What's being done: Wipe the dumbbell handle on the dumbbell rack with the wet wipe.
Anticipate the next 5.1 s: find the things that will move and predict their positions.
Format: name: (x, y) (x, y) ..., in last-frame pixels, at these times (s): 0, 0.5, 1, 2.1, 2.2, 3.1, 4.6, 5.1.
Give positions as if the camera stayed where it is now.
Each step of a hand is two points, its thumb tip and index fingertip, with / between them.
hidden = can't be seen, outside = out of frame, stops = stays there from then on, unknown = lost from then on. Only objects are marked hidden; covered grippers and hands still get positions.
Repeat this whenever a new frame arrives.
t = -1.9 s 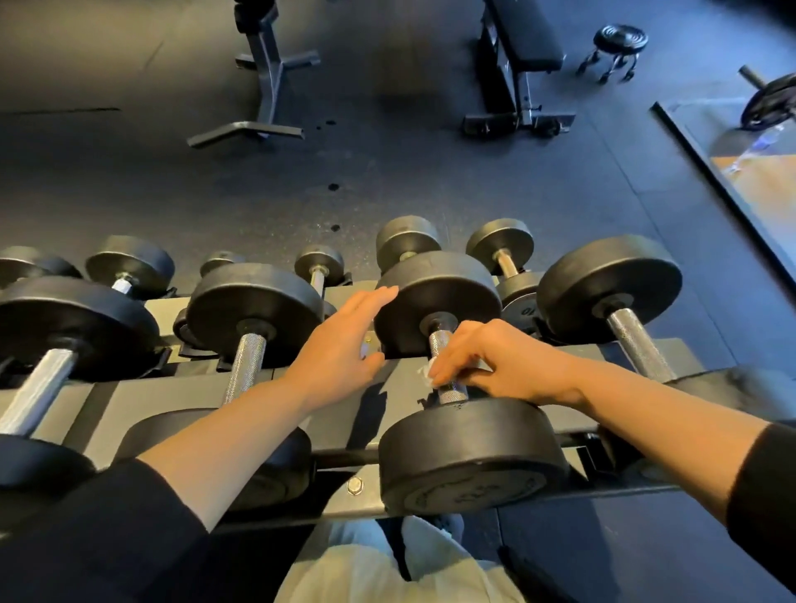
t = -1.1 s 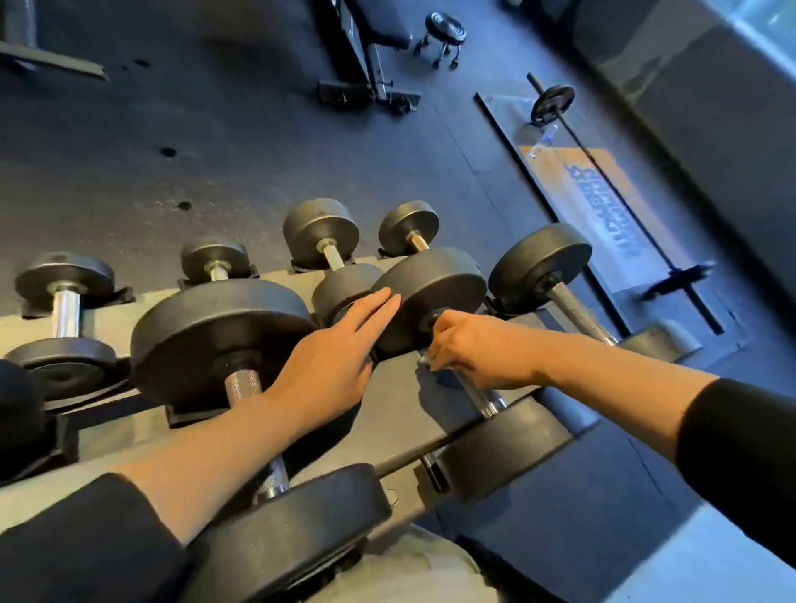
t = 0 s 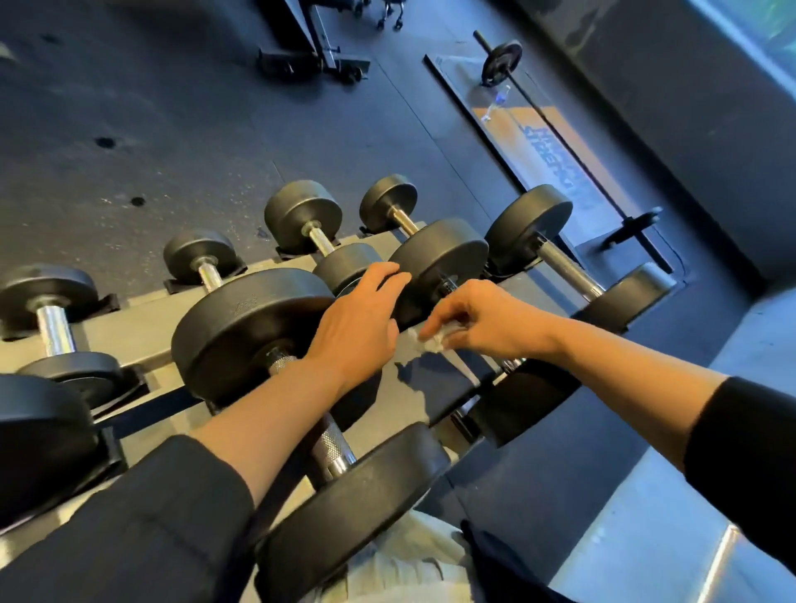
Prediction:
crumpled white wet wipe: (432, 339) (317, 355) (321, 382) (350, 438) (349, 440) (338, 433) (254, 393) (293, 439)
left hand: (392, 317)/(407, 267) (273, 372)/(277, 282) (269, 404)/(251, 311) (264, 397)/(248, 306) (262, 400)/(248, 308) (254, 398)/(243, 305) (196, 416)/(209, 324) (190, 421)/(202, 329)
right hand: (437, 340)/(418, 337) (321, 354)/(304, 340) (320, 390)/(309, 374) (344, 437)/(347, 442) (342, 436)/(346, 442) (339, 431)/(320, 447) (261, 388)/(241, 386) (296, 433)/(271, 427)

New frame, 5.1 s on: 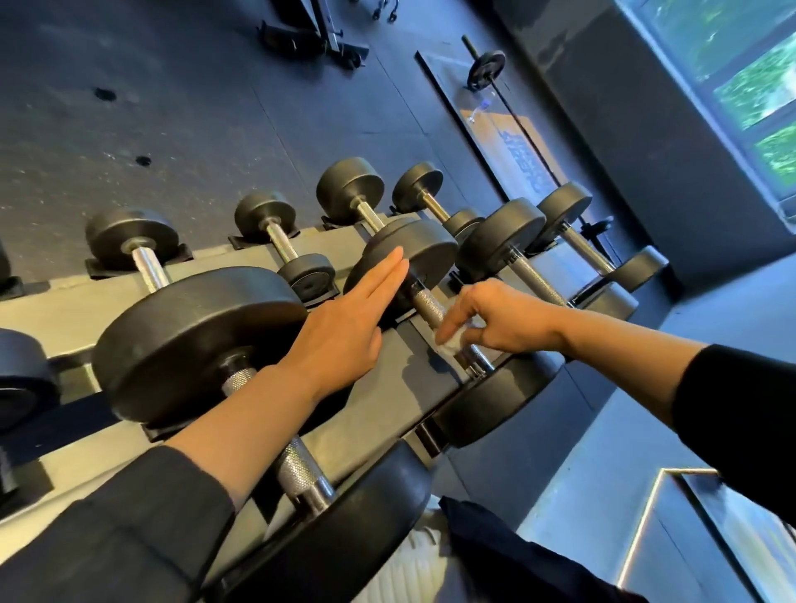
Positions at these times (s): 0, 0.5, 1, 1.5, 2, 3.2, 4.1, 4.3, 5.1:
crumpled white wet wipe: (453, 342) (466, 367) (341, 353) (287, 372) (306, 412) (258, 372) (263, 401) (219, 392) (211, 405)
left hand: (374, 327)/(401, 255) (371, 329)/(400, 260) (288, 337)/(305, 262) (223, 406)/(180, 316) (177, 460)/(143, 396) (209, 433)/(109, 391) (166, 419)/(139, 331) (131, 413)/(140, 328) (104, 471)/(110, 363)
right hand: (456, 337)/(433, 335) (471, 353)/(451, 366) (351, 355)/(333, 348) (284, 365)/(267, 361) (312, 432)/(283, 414) (277, 383)/(232, 361) (276, 391)/(245, 398) (247, 386)/(197, 390) (248, 411)/(210, 411)

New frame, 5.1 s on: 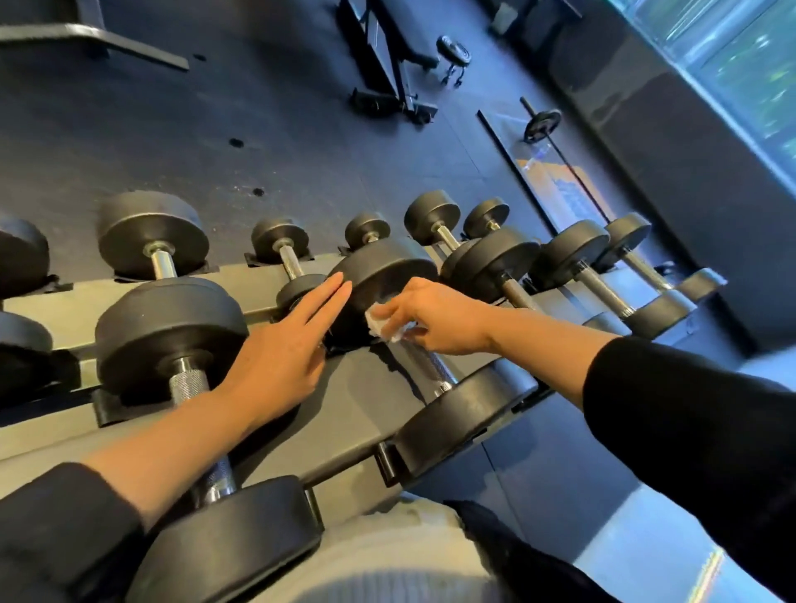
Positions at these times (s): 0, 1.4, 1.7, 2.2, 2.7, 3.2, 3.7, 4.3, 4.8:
crumpled white wet wipe: (383, 323) (273, 368) (231, 372) (219, 408) (232, 442) (215, 389) (214, 386) (203, 477) (215, 472)
left hand: (319, 355)/(343, 281) (170, 358)/(172, 290) (155, 422)/(134, 350) (132, 460)/(117, 402) (141, 444)/(126, 398) (130, 450)/(124, 406) (125, 457)/(116, 414) (128, 454)/(117, 414) (138, 452)/(123, 414)
right hand: (407, 329)/(380, 328) (288, 359)/(261, 359) (242, 366)/(214, 358) (221, 419)/(203, 397) (225, 453)/(225, 436) (220, 400)/(186, 379) (216, 396)/(186, 384) (228, 473)/(183, 484) (219, 460)/(169, 474)

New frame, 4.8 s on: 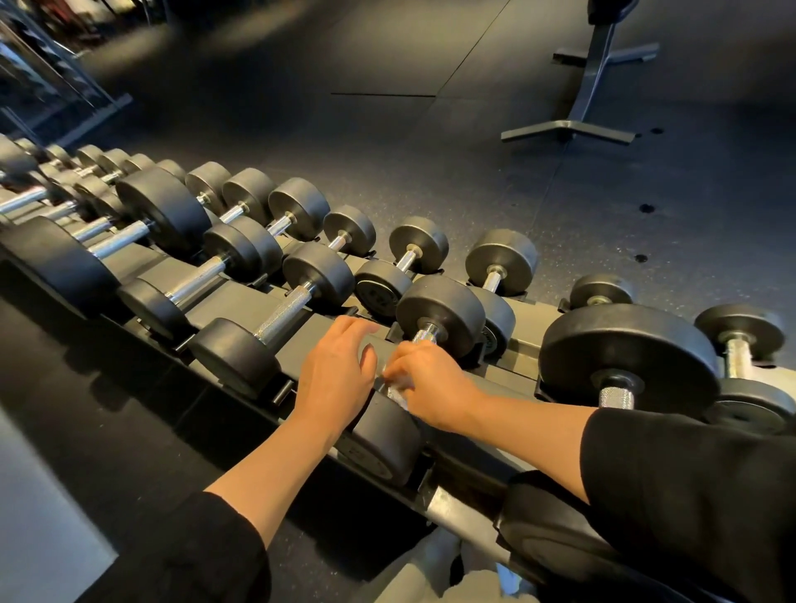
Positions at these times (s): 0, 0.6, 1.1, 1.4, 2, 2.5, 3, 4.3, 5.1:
crumpled white wet wipe: (396, 392) (406, 339) (397, 367) (400, 344) (384, 328) (370, 392) (378, 374) (307, 302) (299, 294)
left hand: (368, 343)/(377, 324) (373, 347)/(383, 325) (379, 309)/(397, 272) (380, 311)/(413, 279) (376, 333)/(401, 284) (381, 335)/(409, 287) (379, 330)/(404, 286) (257, 294)/(270, 272) (242, 298)/(256, 279)
right hand: (400, 386)/(379, 373) (424, 372)/(401, 338) (408, 363)/(384, 343) (406, 353)/(395, 333) (391, 332)/(386, 316) (384, 389)/(375, 386) (390, 380)/(379, 376) (302, 306)/(301, 294) (299, 304)/(298, 293)

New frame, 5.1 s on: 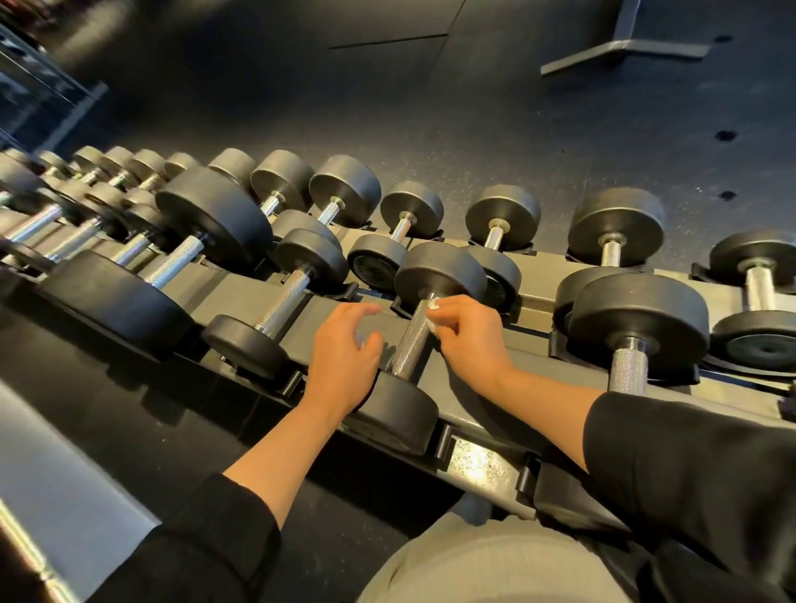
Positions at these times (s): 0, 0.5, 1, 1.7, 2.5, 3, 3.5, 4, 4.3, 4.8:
crumpled white wet wipe: (432, 311) (418, 369) (405, 360) (419, 305) (427, 352) (426, 312) (419, 353) (403, 306) (381, 352) (390, 335)
left hand: (372, 328)/(382, 301) (373, 326)/(380, 301) (374, 324)/(377, 299) (374, 325)/(375, 299) (375, 325)/(377, 301) (379, 327)/(381, 298) (391, 296)/(415, 249) (381, 296)/(405, 247) (382, 305)/(401, 256) (390, 304)/(407, 255)
right hand: (436, 324)/(428, 309) (412, 369)/(402, 361) (414, 360)/(394, 344) (419, 340)/(401, 310) (418, 356)/(415, 345) (426, 322)/(417, 300) (408, 358)/(406, 345) (405, 319)/(399, 307) (381, 360)/(379, 352) (390, 340)/(389, 340)

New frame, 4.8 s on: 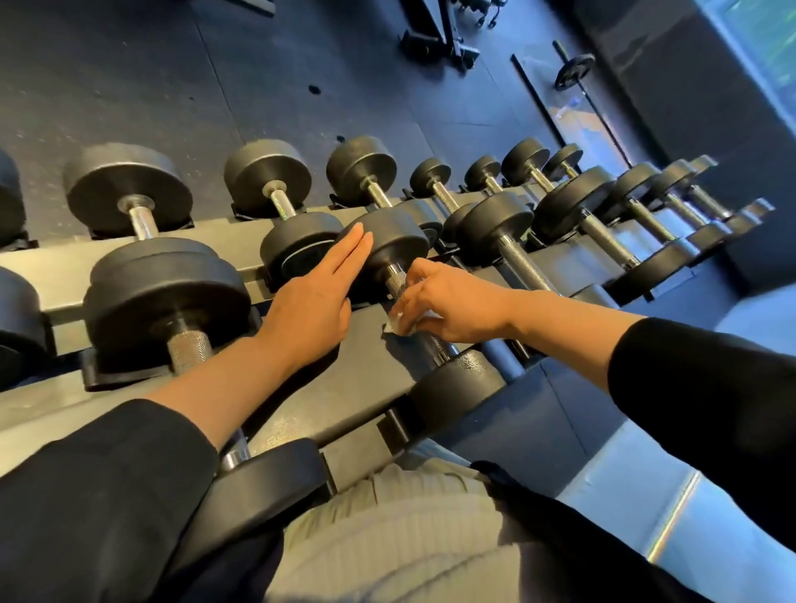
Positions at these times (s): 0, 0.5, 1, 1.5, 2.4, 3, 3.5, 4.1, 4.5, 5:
crumpled white wet wipe: (397, 323) (423, 346) (257, 345) (236, 364) (241, 386) (246, 380) (227, 333) (196, 335) (214, 451) (161, 361)
left hand: (344, 300)/(366, 232) (332, 287)/(358, 233) (133, 363)/(125, 303) (141, 421)/(102, 371) (122, 432)/(103, 386) (119, 432)/(120, 383) (118, 428)/(115, 382) (109, 436)/(108, 389) (131, 422)/(118, 375) (92, 337)/(119, 237)
right hand: (409, 326)/(394, 330) (430, 334)/(413, 343) (260, 340)/(237, 325) (223, 378)/(218, 357) (230, 398)/(228, 394) (244, 377)/(239, 384) (229, 346)/(210, 328) (226, 340)/(184, 328) (247, 428)/(192, 461) (176, 353)/(122, 352)

